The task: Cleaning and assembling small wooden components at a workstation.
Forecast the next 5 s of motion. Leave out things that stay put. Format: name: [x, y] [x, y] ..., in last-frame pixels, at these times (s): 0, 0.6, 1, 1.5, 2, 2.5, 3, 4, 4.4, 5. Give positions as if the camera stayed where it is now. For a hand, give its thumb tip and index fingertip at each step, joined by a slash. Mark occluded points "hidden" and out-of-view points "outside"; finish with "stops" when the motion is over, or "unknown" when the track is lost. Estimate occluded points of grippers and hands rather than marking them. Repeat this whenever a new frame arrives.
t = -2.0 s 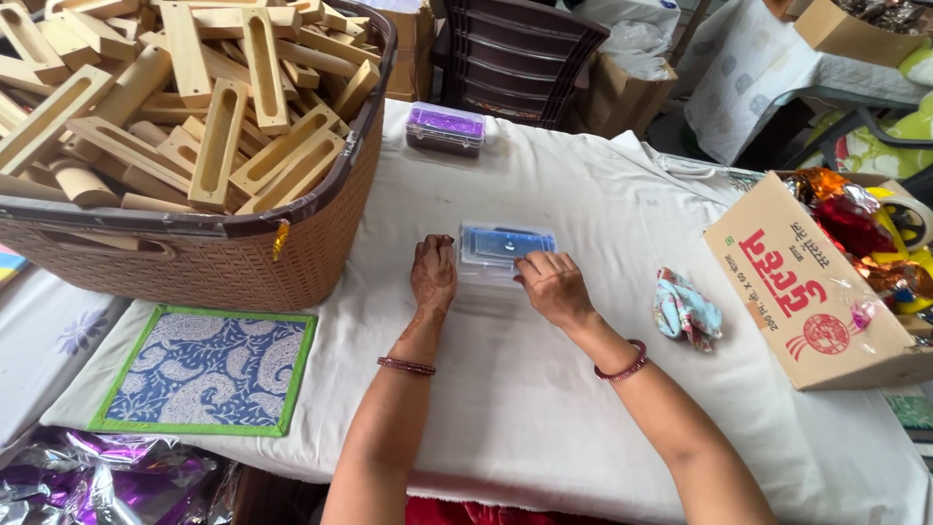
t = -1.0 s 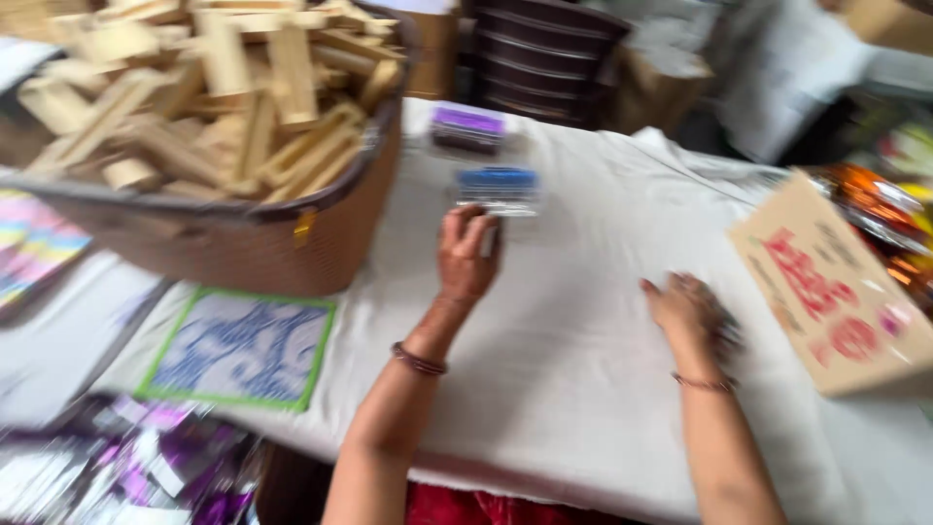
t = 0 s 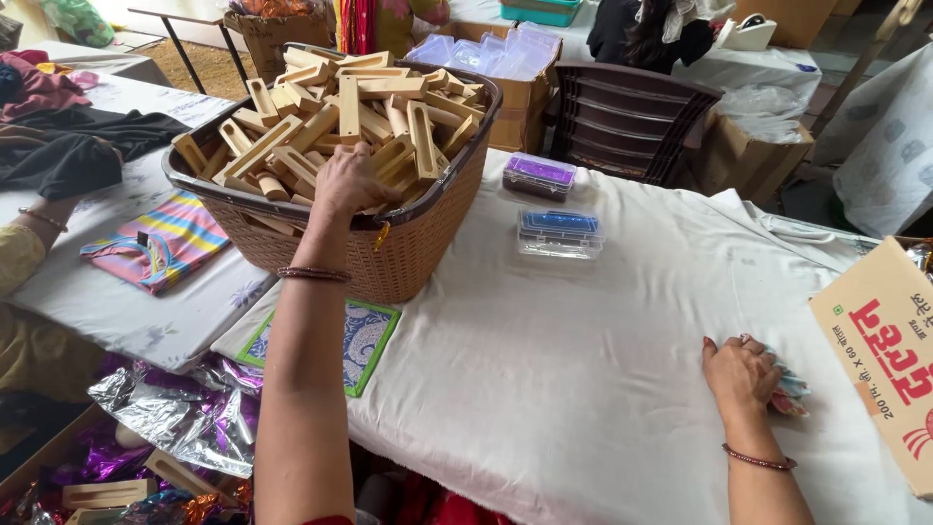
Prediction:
light blue patterned rag: [786, 388] [790, 385] [799, 381] [802, 377] [739, 302] [667, 298] [680, 271] [609, 307] [641, 310] [635, 316]
pair of slotted wooden blocks: [391, 165] [484, 130] [628, 322] [649, 325] [637, 324] [628, 308] [626, 319] [610, 323] [622, 322] [619, 324]
left hand: [407, 201]/[367, 160] [490, 175]/[468, 129] [609, 335]/[611, 294] [624, 325]/[648, 310] [613, 314]/[616, 305] [604, 328]/[607, 274] [617, 348]/[609, 267] [596, 339]/[590, 265] [603, 342]/[604, 270] [603, 342]/[609, 270]
right hand: [706, 341]/[735, 347] [709, 341]/[735, 345] [719, 344]/[746, 350] [727, 345]/[752, 346] [709, 322]/[727, 303] [609, 314]/[613, 287] [657, 300]/[669, 286] [599, 321]/[604, 309] [653, 304]/[662, 301] [637, 309]/[645, 309]

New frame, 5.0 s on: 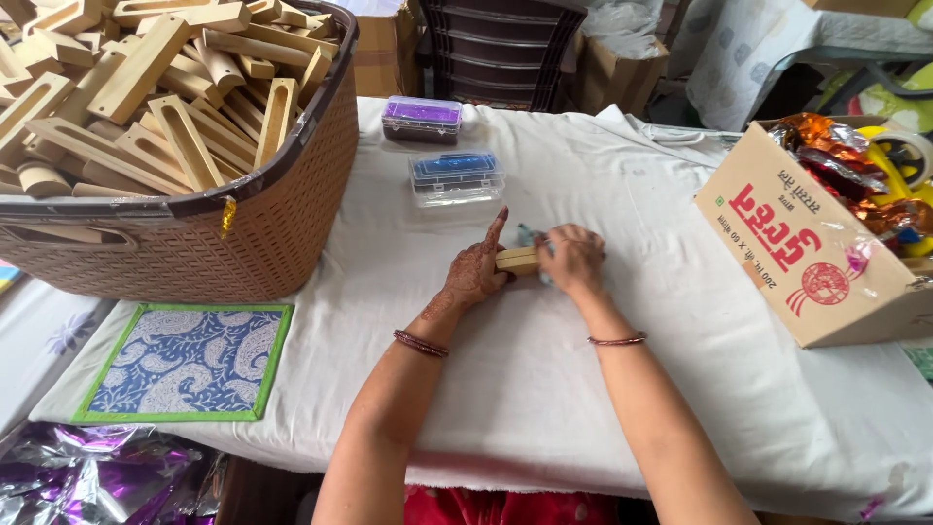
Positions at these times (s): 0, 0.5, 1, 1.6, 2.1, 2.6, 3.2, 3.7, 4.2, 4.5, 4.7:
light blue patterned rag: [535, 245] [504, 242] [565, 252] [554, 261] [506, 243] [582, 216] [533, 234] [517, 241] [578, 224] [480, 252] [538, 228]
pair of slotted wooden blocks: [522, 260] [563, 253] [531, 257] [528, 258] [554, 224] [555, 247] [524, 259] [565, 252] [554, 253] [556, 223] [535, 270]
left hand: [510, 282]/[502, 207] [506, 268]/[490, 204] [514, 279]/[496, 203] [512, 280]/[516, 219] [521, 247]/[536, 237] [533, 255]/[539, 239] [519, 284]/[499, 204] [514, 274]/[491, 204] [536, 272]/[539, 243] [522, 239]/[544, 242] [527, 255]/[542, 252]
right hand: [535, 240]/[544, 239] [497, 267]/[497, 244] [572, 234]/[570, 228] [550, 237]/[556, 236] [518, 265]/[507, 246] [595, 217]/[595, 207] [536, 247]/[540, 232] [521, 253]/[517, 241] [586, 220]/[587, 218] [499, 286]/[498, 253] [547, 242]/[551, 219]

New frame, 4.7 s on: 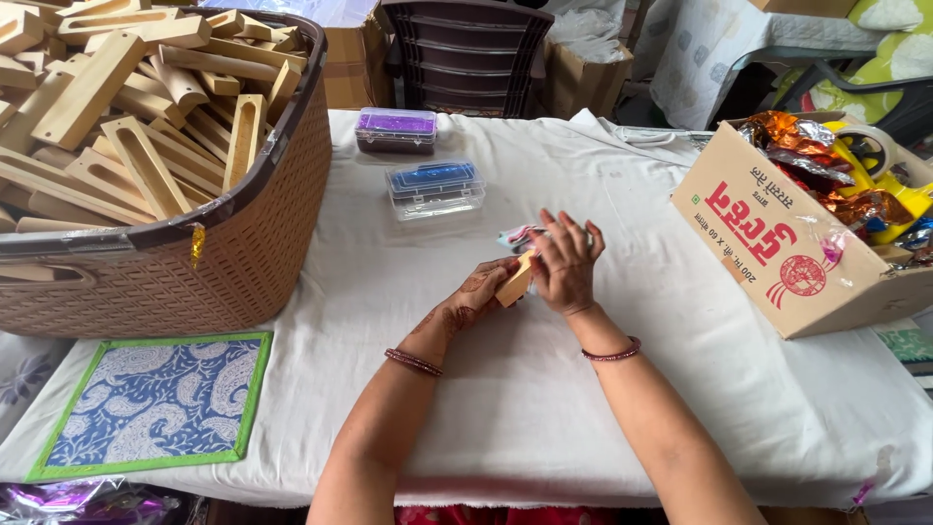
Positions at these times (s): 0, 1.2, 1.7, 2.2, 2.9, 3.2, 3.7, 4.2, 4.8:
light blue patterned rag: [519, 239] [563, 257] [531, 265] [495, 247] [508, 234] [520, 239] [520, 233] [570, 248] [539, 254]
pair of slotted wooden blocks: [518, 280] [523, 270] [512, 272] [548, 261] [506, 272] [511, 271] [543, 257] [526, 266] [513, 268]
left hand: [509, 266]/[524, 262] [509, 304]/[486, 221] [505, 299]/[483, 216] [501, 294]/[480, 214] [498, 299]/[478, 214] [498, 298]/[482, 214] [500, 289]/[477, 213] [500, 294]/[487, 215] [500, 294]/[496, 219]
right hand: [529, 252]/[531, 229] [560, 234]/[566, 230] [528, 253]/[538, 243] [494, 273]/[493, 261] [525, 249]/[515, 236] [523, 251]/[528, 244] [499, 267]/[506, 261] [579, 220]/[579, 228] [538, 245]/[538, 236]

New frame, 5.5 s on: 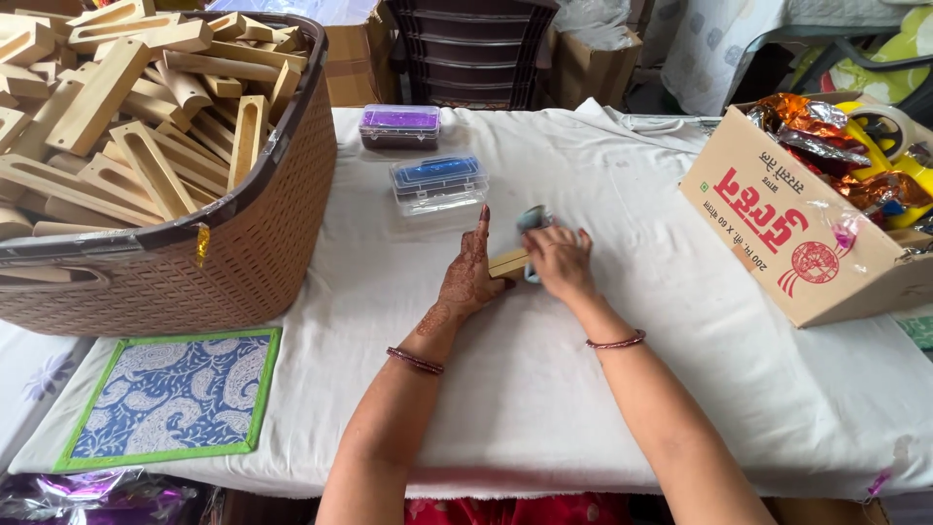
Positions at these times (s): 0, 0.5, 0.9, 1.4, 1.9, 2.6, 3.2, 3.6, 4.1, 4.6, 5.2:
light blue patterned rag: [534, 227] [525, 235] [524, 249] [500, 254] [555, 249] [564, 242] [537, 246] [502, 233] [570, 242] [556, 251] [486, 236]
pair of slotted wooden blocks: [510, 262] [515, 263] [519, 257] [550, 251] [520, 264] [521, 258] [509, 261] [547, 253] [528, 256] [531, 262] [521, 213]
left hand: [505, 288]/[480, 205] [510, 284]/[493, 212] [520, 270]/[522, 254] [498, 277]/[489, 246] [510, 289]/[493, 262] [512, 284]/[489, 262] [503, 289]/[483, 263] [497, 273]/[487, 247] [513, 271]/[493, 238] [518, 285]/[525, 228] [491, 233]/[512, 230]
right hand: [525, 246]/[526, 238] [549, 230]/[547, 219] [537, 229]/[553, 229] [498, 267]/[496, 245] [550, 237]/[554, 224] [568, 234]/[564, 217] [540, 269]/[535, 239] [492, 276]/[496, 252] [577, 218]/[584, 220] [544, 235]/[555, 231] [484, 278]/[484, 246]

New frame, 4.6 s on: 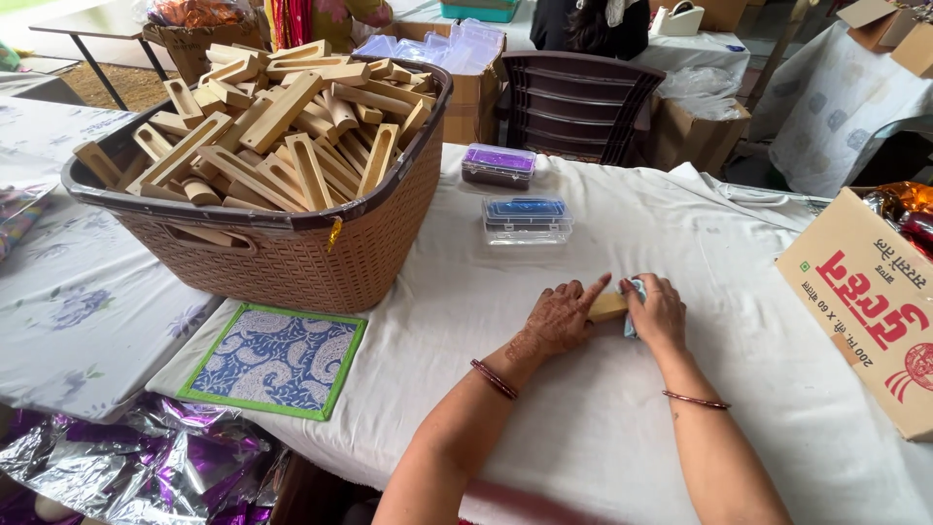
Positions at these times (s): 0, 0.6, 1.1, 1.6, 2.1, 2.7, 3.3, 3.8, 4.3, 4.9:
light blue patterned rag: [634, 300] [567, 273] [642, 277] [647, 264] [580, 292] [663, 285] [636, 286] [632, 297] [646, 296] [651, 292]
pair of slotted wooden blocks: [606, 306] [603, 258] [600, 280] [603, 310] [590, 277] [601, 297] [611, 309] [595, 309] [598, 309] [603, 308]
left hand: [590, 326]/[606, 271] [570, 272]/[592, 272] [588, 291]/[594, 277] [596, 298]/[609, 296] [568, 280]/[583, 275] [581, 325]/[592, 280] [598, 347]/[591, 313] [587, 298]/[580, 301] [581, 304]/[578, 285] [596, 334]/[586, 295]
right hand: [623, 282]/[636, 280] [558, 312]/[564, 282] [638, 268]/[653, 259] [633, 276]/[642, 261] [577, 309]/[573, 295] [680, 265]/[687, 263] [640, 274]/[646, 268] [634, 280]/[638, 275] [657, 268]/[656, 275] [667, 265]/[670, 270]

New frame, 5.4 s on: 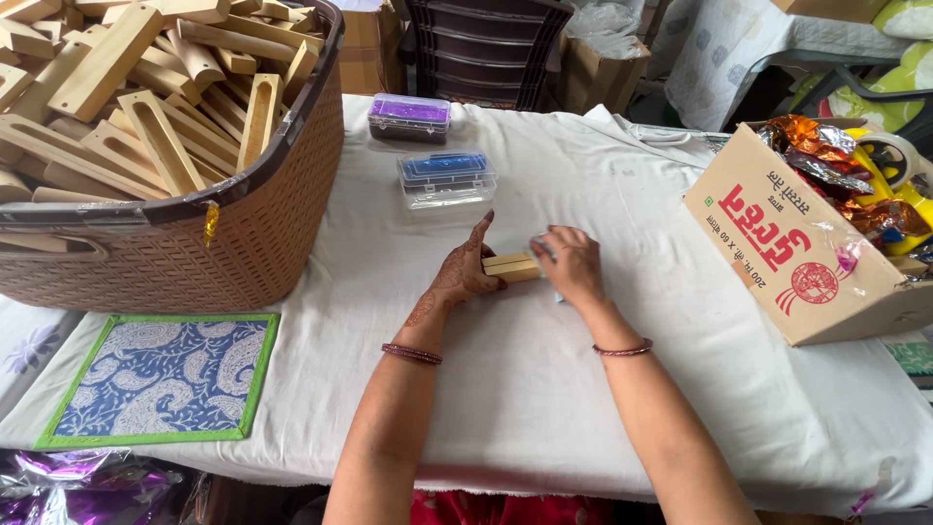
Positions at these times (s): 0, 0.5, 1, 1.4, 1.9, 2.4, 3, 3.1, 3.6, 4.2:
light blue patterned rag: [544, 254] [502, 254] [541, 235] [593, 234] [560, 220] [503, 239] [538, 237] [495, 260] [569, 232] [579, 242]
pair of slotted wooden blocks: [513, 267] [551, 256] [530, 261] [538, 237] [530, 269] [545, 251] [516, 262] [559, 265] [531, 259] [534, 259]
left hand: [503, 289]/[489, 211] [499, 282]/[492, 213] [522, 276]/[522, 242] [515, 243]/[521, 232] [520, 249]/[538, 248] [505, 277]/[480, 204] [507, 286]/[487, 207] [504, 285]/[490, 211] stops
right hand: [533, 248]/[539, 237] [504, 269]/[506, 254] [546, 240]/[540, 225] [607, 222]/[609, 214] [539, 243]/[546, 221] [496, 280]/[489, 248] [540, 241]/[549, 221] [499, 270]/[500, 251] [577, 232]/[584, 228] [588, 235]/[587, 226]

